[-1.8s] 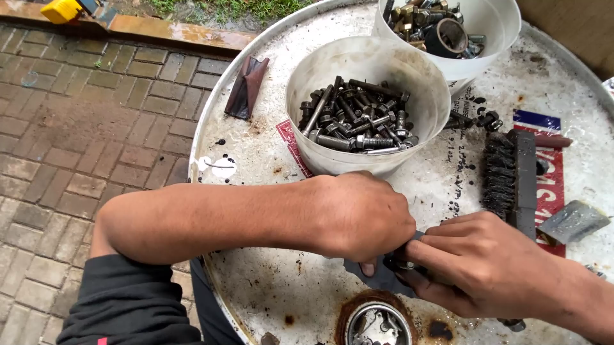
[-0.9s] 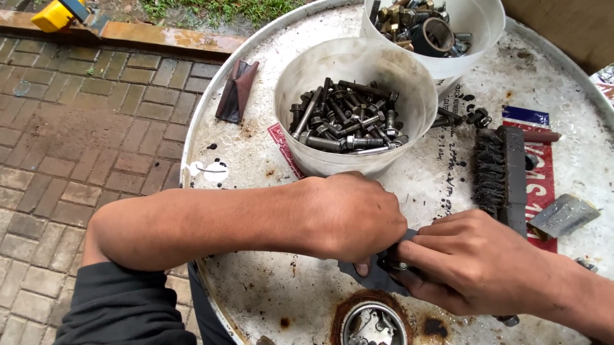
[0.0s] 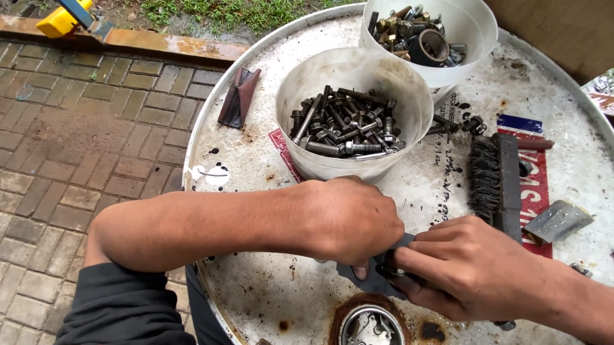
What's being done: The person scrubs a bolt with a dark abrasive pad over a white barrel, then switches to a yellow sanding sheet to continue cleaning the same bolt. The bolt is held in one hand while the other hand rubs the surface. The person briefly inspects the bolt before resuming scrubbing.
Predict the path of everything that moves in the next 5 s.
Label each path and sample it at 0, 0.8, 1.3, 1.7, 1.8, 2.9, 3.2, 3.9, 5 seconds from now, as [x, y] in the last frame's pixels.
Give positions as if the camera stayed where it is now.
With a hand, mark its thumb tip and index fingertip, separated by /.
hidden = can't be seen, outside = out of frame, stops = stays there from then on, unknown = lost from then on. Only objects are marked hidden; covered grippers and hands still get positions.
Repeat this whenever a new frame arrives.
dark steel bolt: [397, 272] [396, 273] [397, 267] [404, 258] [403, 273] [403, 273] [404, 269] [413, 247] [413, 247]
left hand: [359, 281]/[361, 250] [361, 280]/[360, 248] [363, 281]/[365, 248] [362, 282]/[367, 247] [362, 281]/[364, 249] [373, 256]/[350, 254] [363, 271]/[353, 260] [362, 275]/[355, 246] [367, 280]/[363, 247]
right hand: [396, 280]/[403, 269] [394, 283]/[402, 271] [395, 280]/[402, 266] [403, 270]/[404, 252] [399, 286]/[411, 274] [398, 278]/[401, 272] [402, 273]/[407, 268] [406, 252]/[409, 233] [408, 251]/[412, 243]

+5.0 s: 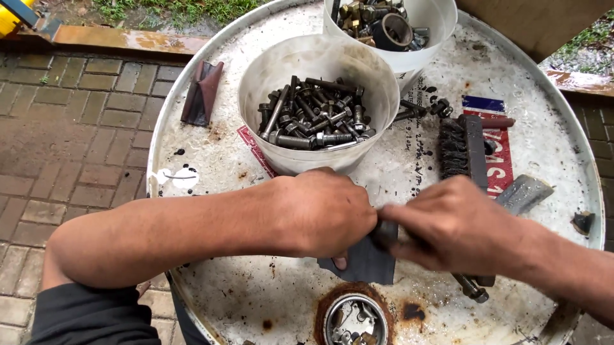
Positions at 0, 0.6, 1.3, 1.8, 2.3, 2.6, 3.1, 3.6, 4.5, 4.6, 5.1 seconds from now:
dark steel bolt: [390, 233] [389, 240] [388, 239] [386, 235] [382, 255] [387, 238] [383, 248] [384, 240] [377, 270] [383, 247] [380, 245]
right hand: [385, 237]/[388, 229] [383, 247]/[391, 233] [380, 244]/[385, 234] [378, 243]/[386, 227] [385, 259]/[381, 253] [378, 249]/[380, 231] [383, 255]/[385, 246] [378, 254]/[376, 230] [382, 275]/[385, 277] [378, 255]/[386, 240] [380, 257]/[382, 236]

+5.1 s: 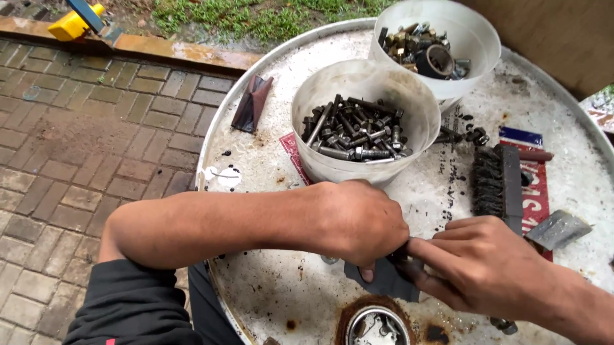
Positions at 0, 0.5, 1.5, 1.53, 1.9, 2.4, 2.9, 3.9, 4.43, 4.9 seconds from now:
dark steel bolt: [409, 261] [411, 264] [411, 268] [409, 278] [411, 262] [412, 257] [408, 261] [410, 278] [409, 263] [408, 270]
right hand: [409, 272]/[411, 252] [412, 273]/[417, 265] [410, 274]/[416, 269] [413, 272]/[415, 269] [407, 266]/[418, 259] [409, 264]/[409, 243] [411, 269]/[411, 259] [406, 286]/[416, 280] [405, 268]/[411, 259] [412, 272]/[416, 273]

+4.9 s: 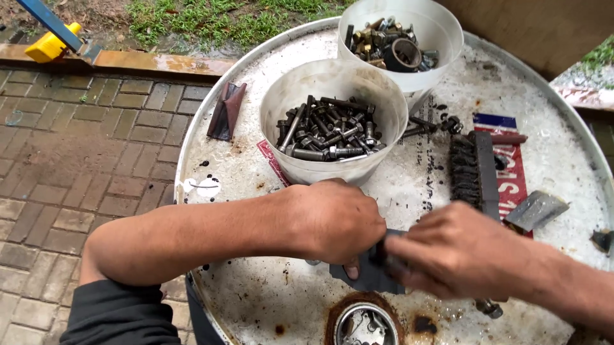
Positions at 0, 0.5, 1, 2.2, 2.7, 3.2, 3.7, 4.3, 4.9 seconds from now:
dark steel bolt: [391, 262] [392, 274] [401, 245] [407, 249] [408, 278] [409, 288] [400, 254] [398, 267] [397, 277]
left hand: [359, 275]/[348, 255] [363, 274]/[350, 250] [355, 280]/[352, 243] [353, 271]/[340, 247] [356, 278]/[343, 252] stops
right hand: [395, 264]/[400, 264] [394, 276]/[402, 280] [395, 253]/[397, 233] [410, 259]/[401, 231] [408, 287]/[401, 271] [400, 290]/[400, 282] [401, 257]/[396, 240] [399, 267]/[402, 259] [394, 275]/[396, 270]

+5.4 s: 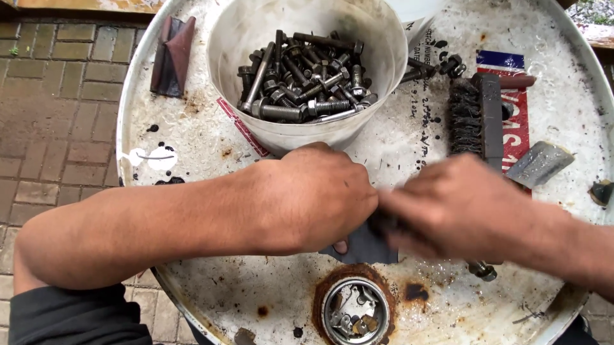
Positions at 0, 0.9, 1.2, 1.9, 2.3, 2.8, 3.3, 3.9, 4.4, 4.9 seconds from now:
dark steel bolt: [390, 224] [395, 258] [391, 251] [405, 228] [402, 235] [399, 228] [410, 210] [406, 216] [404, 210] [403, 216]
left hand: [345, 249]/[336, 219] [353, 229]/[326, 242] [354, 232]/[326, 248] [342, 239]/[330, 232] [347, 244]/[333, 239] [349, 244]/[329, 223] [343, 246]/[329, 224] [346, 220]/[331, 224] [342, 238]/[330, 224] [340, 244]/[329, 227]
right hand: [388, 226]/[387, 208] [389, 268]/[403, 248] [393, 259]/[398, 247] [387, 245]/[401, 218] [396, 239]/[389, 220] [404, 236]/[386, 218] [405, 222]/[397, 196] [403, 222]/[398, 199] [401, 220]/[393, 191] [401, 230]/[391, 193]

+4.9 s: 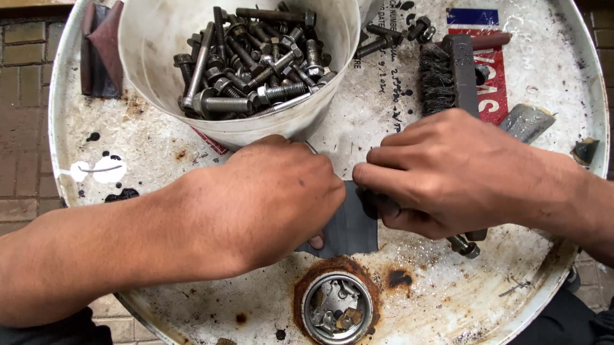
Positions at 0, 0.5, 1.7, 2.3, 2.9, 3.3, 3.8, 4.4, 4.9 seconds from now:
dark steel bolt: [381, 200] [382, 217] [395, 176] [378, 201] [382, 244] [380, 205] [374, 223] [370, 205] [361, 232]
left hand: [317, 238]/[304, 221] [320, 227]/[302, 228] [316, 232]/[300, 223] [318, 233]/[298, 225] [325, 234]/[304, 221] [318, 224]/[295, 225] [320, 239]/[297, 228] [321, 235]/[298, 227] [316, 233]/[303, 234]
right hand: [380, 214]/[367, 177] [374, 225]/[365, 204] [387, 188]/[388, 183] [385, 210]/[375, 188] [378, 253]/[369, 229] [377, 216]/[365, 190] [367, 230]/[365, 218] [368, 211]/[369, 203] [360, 228]/[363, 227]

